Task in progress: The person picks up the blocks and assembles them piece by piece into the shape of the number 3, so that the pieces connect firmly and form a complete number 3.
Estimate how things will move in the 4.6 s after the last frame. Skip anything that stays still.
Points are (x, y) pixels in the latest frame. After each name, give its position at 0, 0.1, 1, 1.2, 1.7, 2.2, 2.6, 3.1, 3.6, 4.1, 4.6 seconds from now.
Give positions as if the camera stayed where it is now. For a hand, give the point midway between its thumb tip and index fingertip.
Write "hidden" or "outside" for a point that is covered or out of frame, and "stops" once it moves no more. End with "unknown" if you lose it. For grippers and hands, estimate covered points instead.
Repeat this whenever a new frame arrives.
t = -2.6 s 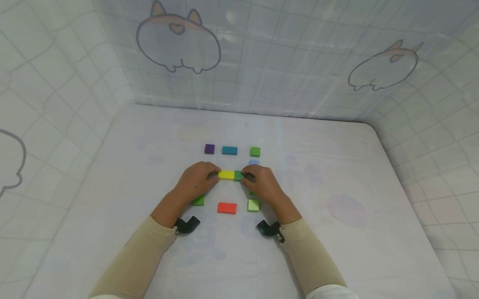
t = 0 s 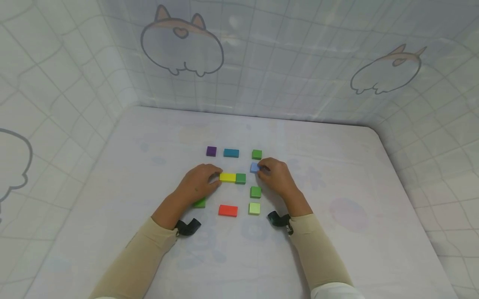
right hand: (252, 170) (251, 170) (245, 173) (245, 173) (244, 172) (243, 172) (242, 172) (248, 173) (256, 189) (254, 194) (250, 194)

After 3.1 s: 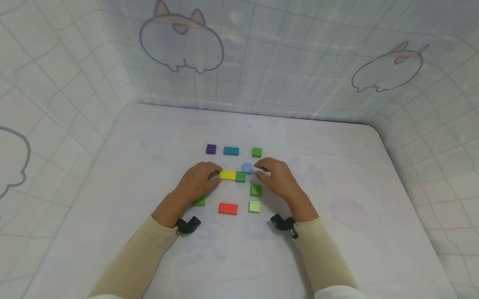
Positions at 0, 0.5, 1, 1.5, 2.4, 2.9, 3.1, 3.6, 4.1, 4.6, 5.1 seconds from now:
green square block: (256, 190) (256, 190) (256, 190) (254, 190) (249, 187) stops
right hand: (248, 172) (256, 188) (254, 193) (251, 193) (246, 190) stops

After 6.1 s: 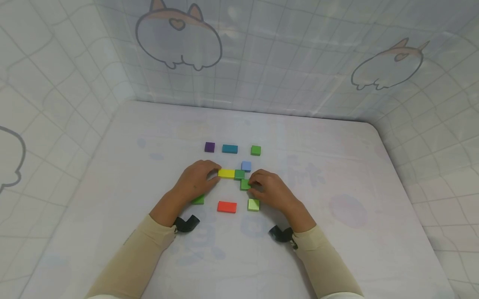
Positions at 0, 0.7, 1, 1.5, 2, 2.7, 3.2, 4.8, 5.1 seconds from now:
pale lime square block: (254, 204) (254, 204) (253, 204) (252, 205) (249, 203) (246, 200) (243, 198) stops
right hand: (242, 190) (251, 197) (250, 206) (246, 209) (244, 208) (242, 207) (239, 205) stops

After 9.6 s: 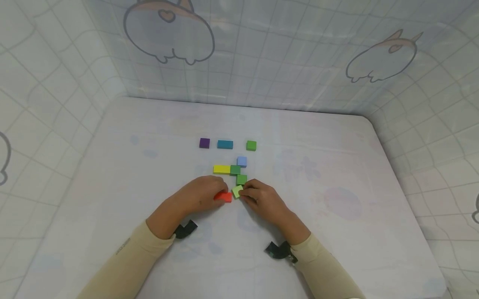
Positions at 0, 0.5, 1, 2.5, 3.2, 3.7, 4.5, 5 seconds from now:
left hand: (218, 201) (218, 200) (218, 200) (218, 198) (211, 195) (204, 195) (190, 196) (189, 197)

